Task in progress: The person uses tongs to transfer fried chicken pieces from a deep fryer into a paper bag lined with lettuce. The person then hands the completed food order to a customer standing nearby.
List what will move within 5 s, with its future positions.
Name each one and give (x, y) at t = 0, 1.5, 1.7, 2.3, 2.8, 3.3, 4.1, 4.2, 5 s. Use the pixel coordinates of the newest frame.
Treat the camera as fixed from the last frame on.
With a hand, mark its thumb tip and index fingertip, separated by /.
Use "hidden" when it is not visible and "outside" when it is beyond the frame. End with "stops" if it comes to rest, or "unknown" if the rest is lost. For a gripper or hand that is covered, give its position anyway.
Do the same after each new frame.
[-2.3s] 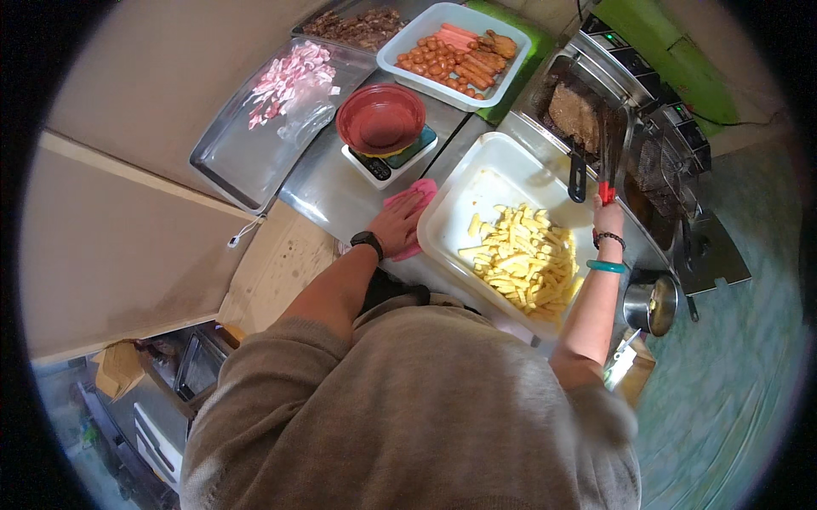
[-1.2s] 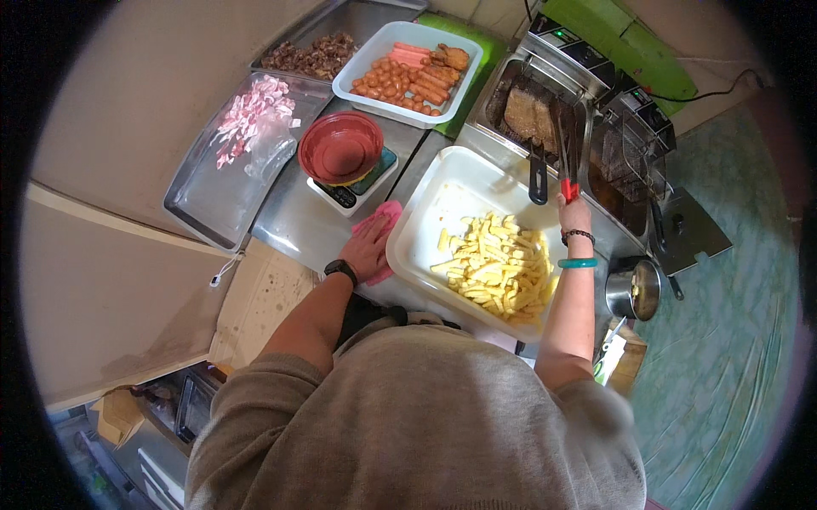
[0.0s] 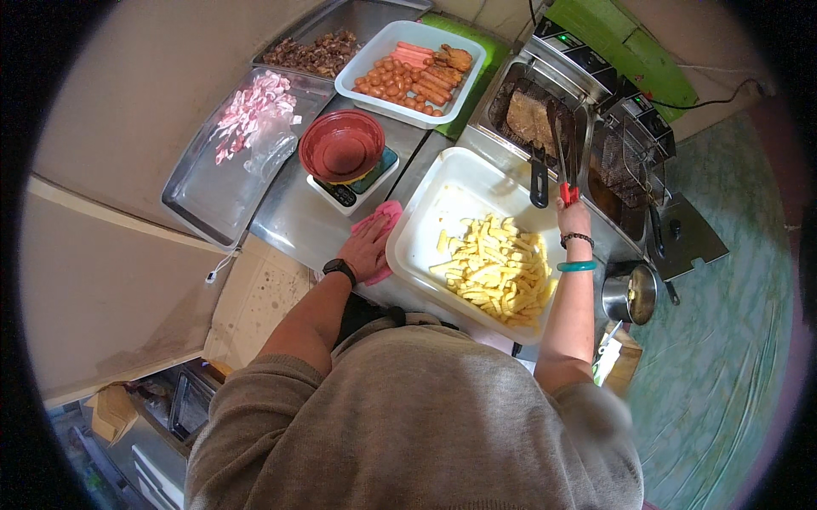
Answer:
right hand: (557, 197)/(570, 206) (571, 185)/(586, 190) (578, 178)/(590, 184) (585, 169)/(590, 168) (593, 171)/(596, 164) (596, 168)/(603, 168) (597, 171)/(603, 165) (594, 178)/(599, 166) (602, 175)/(609, 162)

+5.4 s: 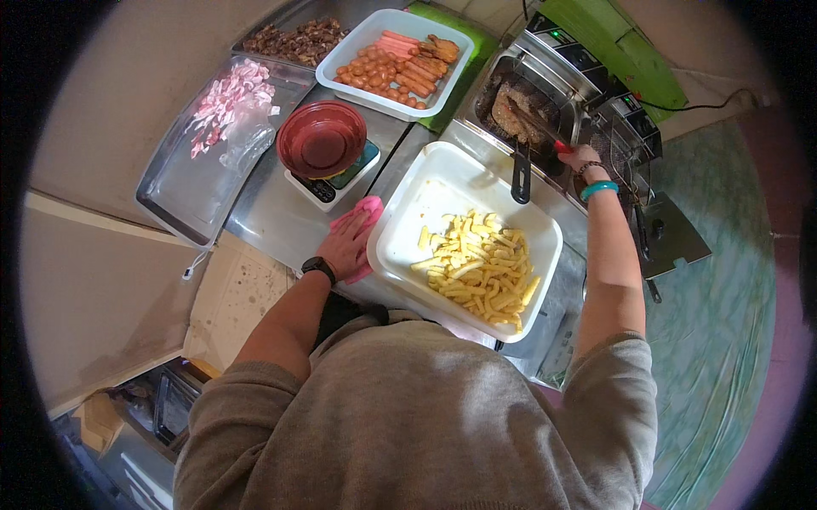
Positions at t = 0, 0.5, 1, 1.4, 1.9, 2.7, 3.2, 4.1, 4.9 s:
red-handled metal tongs: (543, 130) (559, 131) (526, 126) (532, 110) (524, 113) (550, 136) (543, 134) (546, 125) (549, 142)
right hand: (555, 155)/(566, 152) (589, 160)/(590, 158) (540, 149)/(548, 147) (560, 137)/(563, 134) (549, 141)/(555, 133) (577, 161)/(583, 150) (553, 160)/(564, 154) (569, 152)/(581, 149) (578, 167)/(581, 155)

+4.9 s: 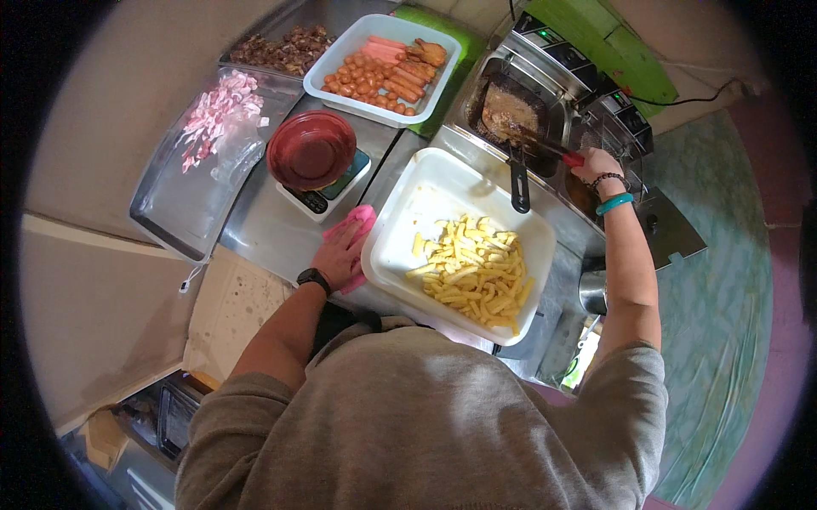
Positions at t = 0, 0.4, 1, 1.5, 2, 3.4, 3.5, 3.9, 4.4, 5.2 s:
red-handled metal tongs: (546, 145) (539, 137) (559, 141) (567, 141) (549, 165) (565, 137) (556, 168) (556, 162) (557, 179) (626, 198)
right hand: (575, 170)/(579, 157) (565, 167)/(574, 159) (582, 179)/(587, 170) (583, 182)/(594, 172) (570, 196)/(578, 186) (579, 185)/(590, 175) (577, 197)/(587, 184) (576, 202)/(585, 189) (582, 214)/(590, 201) (643, 174)/(657, 165)

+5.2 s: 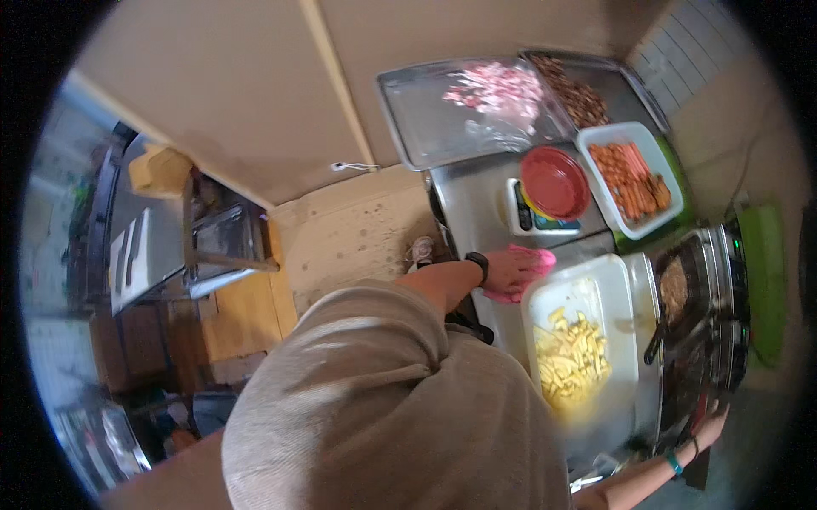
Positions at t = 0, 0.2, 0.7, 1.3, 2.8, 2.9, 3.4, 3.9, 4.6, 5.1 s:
brown paper box lined with lettuce: (160, 172) (160, 172) (160, 172) (158, 170) (324, 113) (397, 154) (538, 224) (551, 257) (540, 275) (539, 284)
left hand: (522, 289)/(542, 277) (526, 290)/(547, 275) (447, 225)/(457, 205) (163, 176)/(152, 176) (262, 178)/(265, 169) (306, 199)/(313, 190) (459, 235)/(474, 192) (516, 257)/(521, 251) (504, 256)/(516, 256) (499, 264)/(510, 265)
right hand: (716, 399)/(728, 401) (724, 364)/(741, 354) (686, 331)/(690, 319) (543, 206)/(549, 197) (369, 186)/(390, 166) (400, 200)/(417, 182) (525, 291)/(545, 269) (554, 322)/(569, 305) (646, 332)/(645, 330) (648, 359)/(641, 337)

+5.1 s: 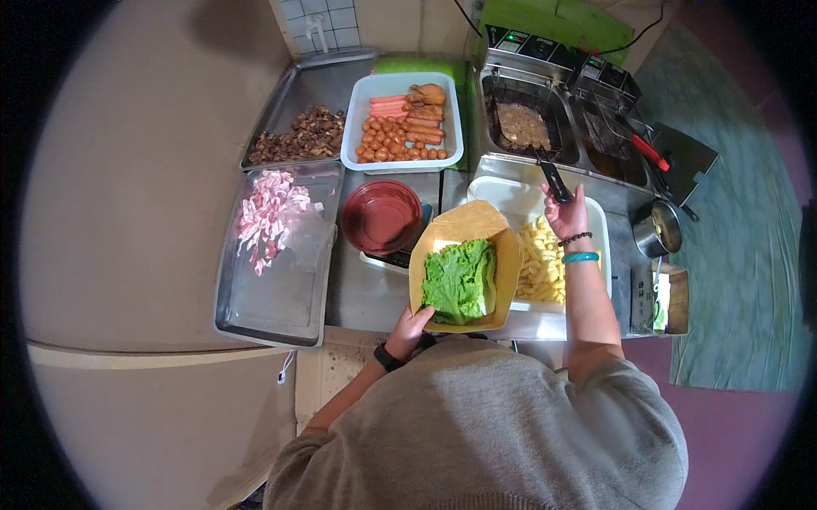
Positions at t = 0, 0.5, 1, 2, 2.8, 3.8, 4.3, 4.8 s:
brown paper box lined with lettuce: (465, 269) (458, 269) (459, 264) (462, 249) (464, 247) (467, 241) stops
black-handled wire fryer basket with chicken: (522, 126) (522, 126) (522, 126) (522, 126) (524, 125) (533, 115) (534, 114) (523, 126)
left hand: (433, 309)/(438, 297) (428, 307)/(434, 296) (427, 299)/(430, 290) (434, 285)/(434, 274) (442, 286)/(441, 277) (443, 278)/(446, 272) stops
right hand: (577, 186)/(554, 185) (592, 283)/(582, 282) (613, 306)/(618, 303) (625, 291)/(625, 296) (538, 167)/(534, 171) (539, 197)/(534, 191) (540, 200)/(536, 193) (554, 168)/(540, 172)

